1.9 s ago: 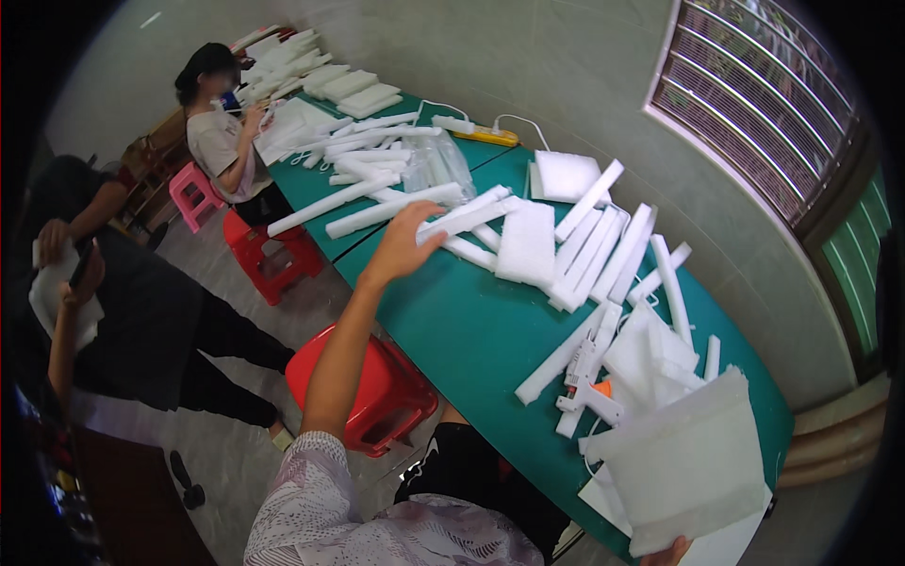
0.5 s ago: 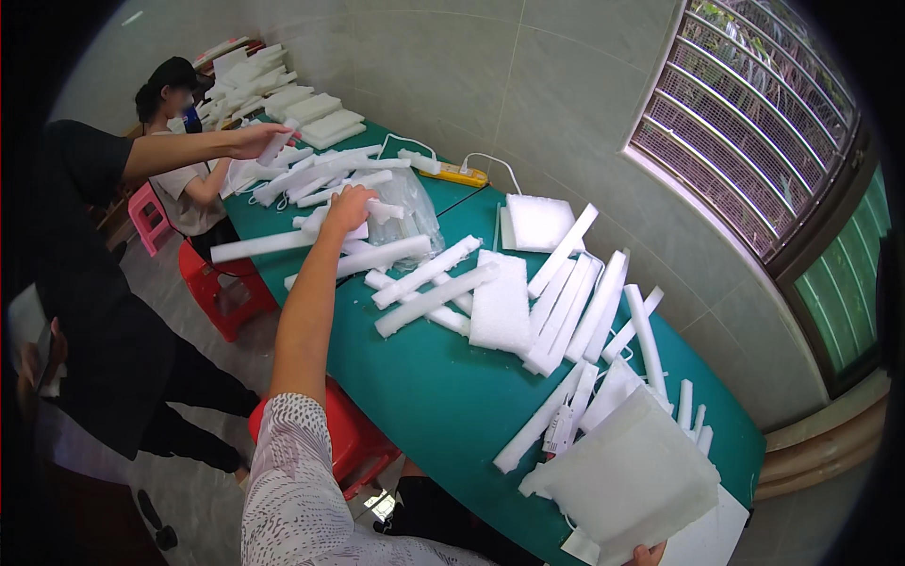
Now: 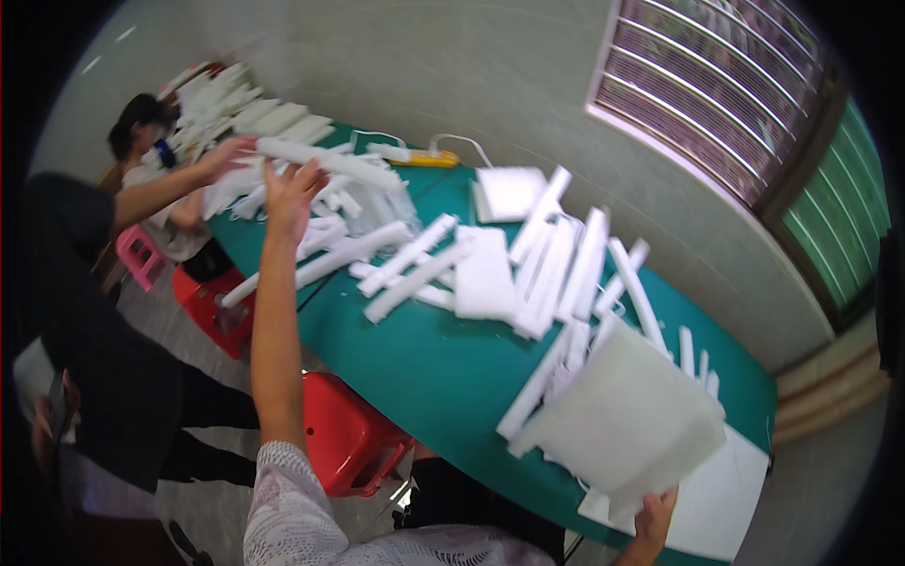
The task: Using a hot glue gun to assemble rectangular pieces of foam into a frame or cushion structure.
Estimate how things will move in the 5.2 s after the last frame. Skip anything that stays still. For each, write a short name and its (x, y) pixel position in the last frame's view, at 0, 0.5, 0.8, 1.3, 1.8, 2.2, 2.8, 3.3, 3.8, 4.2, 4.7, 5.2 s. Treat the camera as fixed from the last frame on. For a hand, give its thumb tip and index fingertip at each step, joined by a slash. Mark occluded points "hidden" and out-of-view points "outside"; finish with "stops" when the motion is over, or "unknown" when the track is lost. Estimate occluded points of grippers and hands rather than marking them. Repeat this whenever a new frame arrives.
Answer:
square foam panel with raised edges: (622, 422) (549, 409) (531, 419) (478, 430) (515, 420) (537, 414) (514, 417) (512, 422) (503, 437) (487, 440) (478, 434) (432, 436)
long white foam strip: (328, 161) (499, 311) (522, 340) (350, 202) (520, 257) stops
short white foam strip: hidden hidden hidden hidden hidden (359, 178) (358, 197) (514, 376) (520, 396) (502, 402) (413, 314) (413, 314)
left hand: (317, 164)/(288, 144) (444, 325)/(442, 278) (516, 375)/(499, 317) (357, 243)/(350, 209) (411, 393)/(431, 382) (339, 200)/(338, 193) (331, 229)/(345, 205) (457, 404)/(491, 377) (472, 396)/(503, 381) (472, 408)/(492, 384) (397, 408)/(387, 368) (381, 451)/(370, 408)
right hand: (645, 498)/(664, 454) (577, 496)/(602, 431) (560, 499)/(584, 440) (530, 511)/(552, 451) (551, 501)/(573, 443) (562, 491)/(578, 446) (552, 497)/(566, 440) (551, 489)/(569, 430) (549, 498)/(563, 432) (533, 497)/(543, 438) (523, 493)/(530, 447) (586, 428)/(581, 403)

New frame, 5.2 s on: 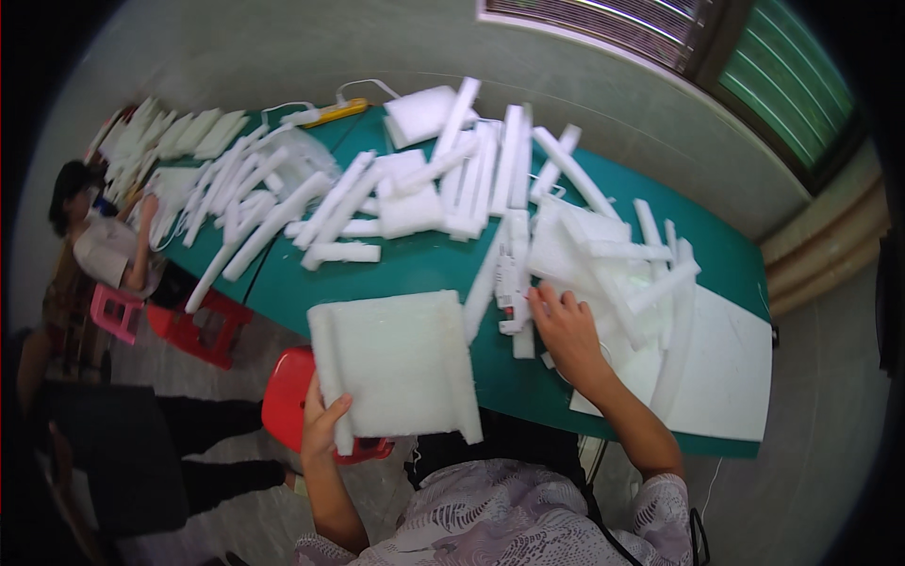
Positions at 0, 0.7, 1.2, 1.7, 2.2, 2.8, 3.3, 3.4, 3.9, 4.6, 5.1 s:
square foam panel with raised edges: (396, 368) (423, 376) (434, 381) (456, 400) (455, 398) (451, 391) (448, 394) (448, 396) (420, 386) (312, 362) (329, 382)
white hot glue gun with orange trigger: (511, 290) (574, 240) (605, 261) (505, 325) (546, 332) (568, 337) (555, 335) (555, 335) (567, 316) (521, 354) (521, 354)
left hand: (348, 396)/(331, 358) (375, 398)/(362, 354) (371, 400)/(363, 354) (399, 417)/(396, 359) (397, 416)/(394, 358) (392, 409)/(389, 354) (391, 411)/(387, 357) (390, 412)/(386, 358) (353, 408)/(345, 366) (274, 402)/(268, 386) (296, 417)/(279, 392)
right hand: (552, 321)/(539, 296) (588, 278)/(591, 260) (616, 299)/(610, 281) (539, 354)/(540, 330) (581, 364)/(577, 340) (591, 364)/(593, 339) (581, 363)/(582, 339) (580, 360)/(584, 337) (593, 351)/(592, 329) (592, 343)/(582, 300) (363, 266)/(349, 248)

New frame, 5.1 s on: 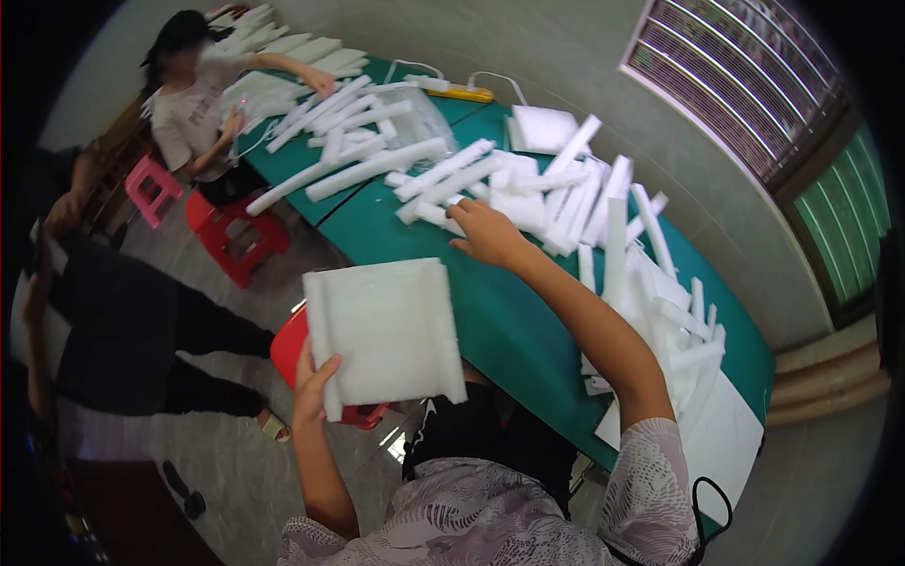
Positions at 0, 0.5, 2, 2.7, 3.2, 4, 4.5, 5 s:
square foam panel with raised edges: (385, 334) (426, 352) (457, 360) (472, 361) (474, 366) (492, 384) (482, 326) (489, 317)
short white foam strip: (440, 218) (426, 266) (478, 304) (488, 306) (497, 310) (519, 334) (522, 274) (536, 270)
left hand: (339, 355)/(325, 325) (375, 367)/(364, 325) (406, 372)/(397, 325) (427, 370)/(421, 323) (431, 375)/(426, 325) (448, 388)/(451, 336) (444, 309)/(447, 280) (339, 141)/(327, 132)
right hand: (459, 240)/(454, 219) (473, 280)/(448, 258) (576, 271)/(577, 245) (502, 334)/(502, 309) (509, 329)/(510, 295) (529, 362)/(523, 332) (618, 328)/(625, 273) (719, 372)/(730, 353)

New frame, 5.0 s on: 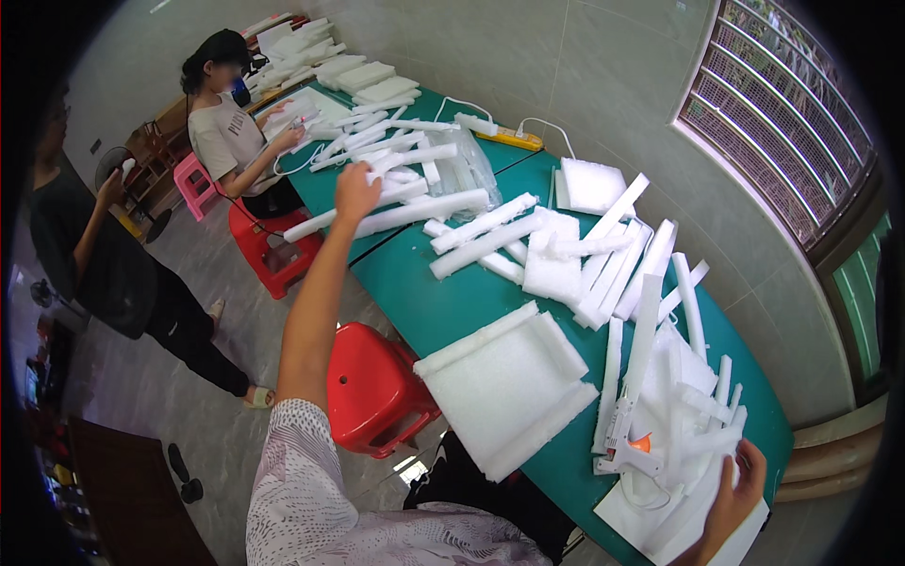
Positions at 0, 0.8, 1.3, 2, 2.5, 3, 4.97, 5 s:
thick white foam strip: (394, 192) (401, 172) (381, 213) (422, 113) (434, 188) (407, 332) (456, 413) (456, 413)
left hand: (378, 181)/(367, 169) (377, 155)/(383, 158) (369, 253)/(370, 206) (427, 144)/(422, 124) (439, 231)/(407, 134) (411, 381)/(373, 273) (473, 441)/(451, 392) (472, 441)/(450, 391)
right hand: (728, 462)/(742, 443) (759, 478)/(758, 467) (733, 466)/(731, 456) (729, 473)/(727, 465) (630, 387)/(629, 368) (557, 349)/(558, 325) (552, 352)/(554, 331) (551, 353)/(554, 331)

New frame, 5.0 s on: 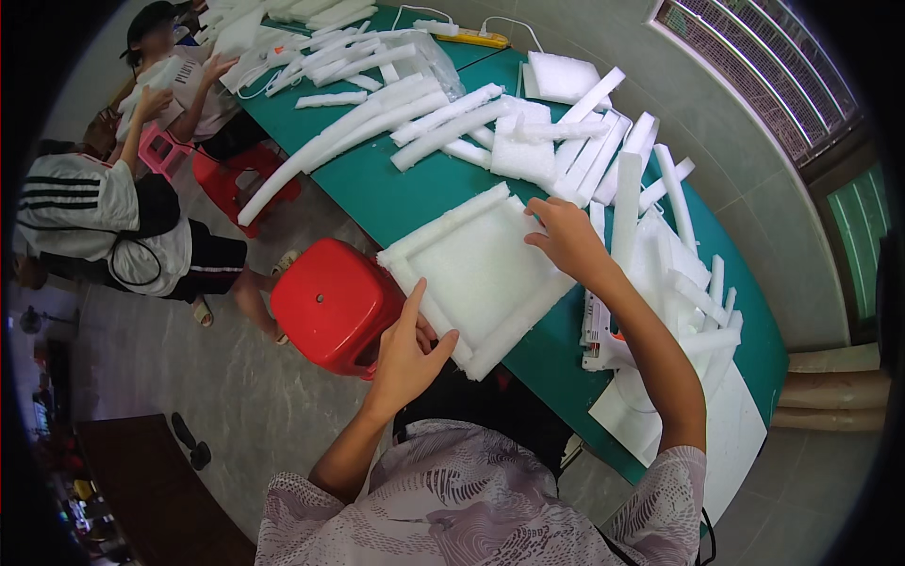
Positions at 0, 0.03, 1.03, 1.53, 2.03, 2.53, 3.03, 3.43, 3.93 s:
square foam panel with raised edges: (481, 279) (480, 279) (478, 279) (476, 278) (480, 279) (473, 278) (454, 275) (445, 260) (463, 272)
white hot glue gun with orange trigger: (600, 340) (600, 340) (600, 340) (600, 340) (600, 340) (600, 340) (600, 340) (597, 333) (659, 323)
short white foam strip: (523, 219) (523, 219) (525, 224) (523, 222) (524, 226) (520, 223) (517, 236) (525, 221) (543, 236)
thick white foam strip: (430, 307) (429, 307) (428, 308) (428, 308) (430, 311) (426, 307) (407, 310) (389, 302) (400, 297)
left hand: (450, 338)/(422, 285) (450, 337)/(421, 284) (410, 281)/(375, 264) (406, 265)/(377, 244) (408, 272)/(387, 267) (400, 278)/(382, 273) (391, 289)/(390, 280) (380, 288)/(364, 258) (398, 287)/(378, 251)
right hand: (529, 238)/(530, 214) (529, 238)/(530, 214) (532, 230)/(530, 222) (530, 228)/(528, 220) (531, 231)/(529, 222) (528, 229)/(523, 216) (554, 228)/(553, 216) (626, 363)/(621, 329) (667, 361)/(674, 330)

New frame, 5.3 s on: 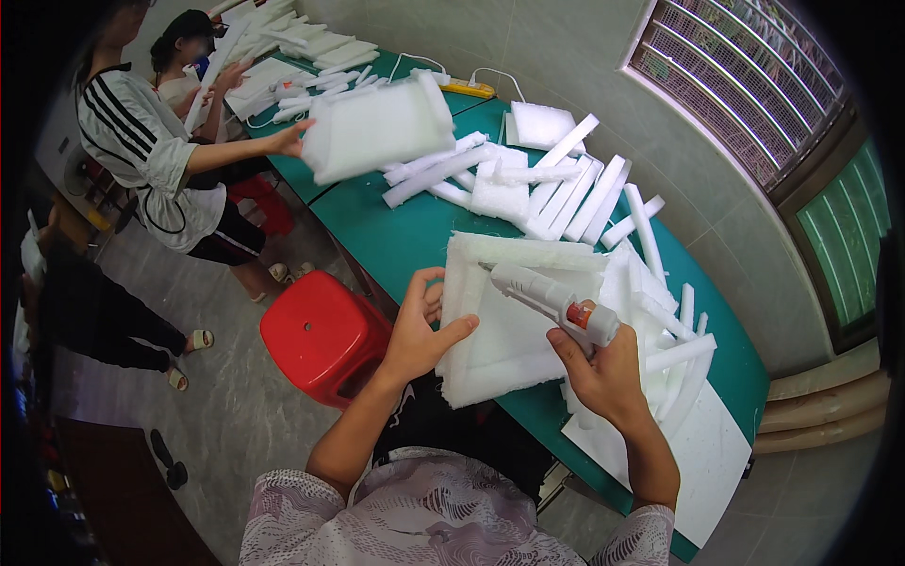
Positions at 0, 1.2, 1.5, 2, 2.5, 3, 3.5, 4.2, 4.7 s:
square foam panel with raised edges: (520, 323) (498, 272) (495, 272) (496, 272) (492, 295) (484, 254) (493, 251) stops
white hot glue gun with orange trigger: (554, 301) (521, 371) (527, 374) (531, 360) (615, 358) (640, 332) (655, 319) (633, 311) (633, 317)
short white foam strip: hidden (565, 259) (562, 256) (562, 252) (556, 272) (544, 246) stops
thick white foam strip: (457, 318) (437, 282) (434, 282) (434, 280) (434, 313) (429, 257) stops
left hand: (475, 318)/(452, 275) (445, 257)/(428, 242) (446, 257)/(427, 243) (437, 253)/(423, 243) (437, 286)/(420, 270) (423, 216)/(408, 220) (412, 123)/(421, 115) (413, 131)/(421, 133) (442, 127)/(446, 125)
right hand: (550, 333)/(562, 331) (527, 399)/(538, 390) (533, 399)/(542, 389) (540, 390)/(543, 370) (606, 389)/(603, 378) (638, 360)/(638, 342) (651, 342)/(644, 331) (634, 333)/(635, 336) (628, 338)/(630, 334)

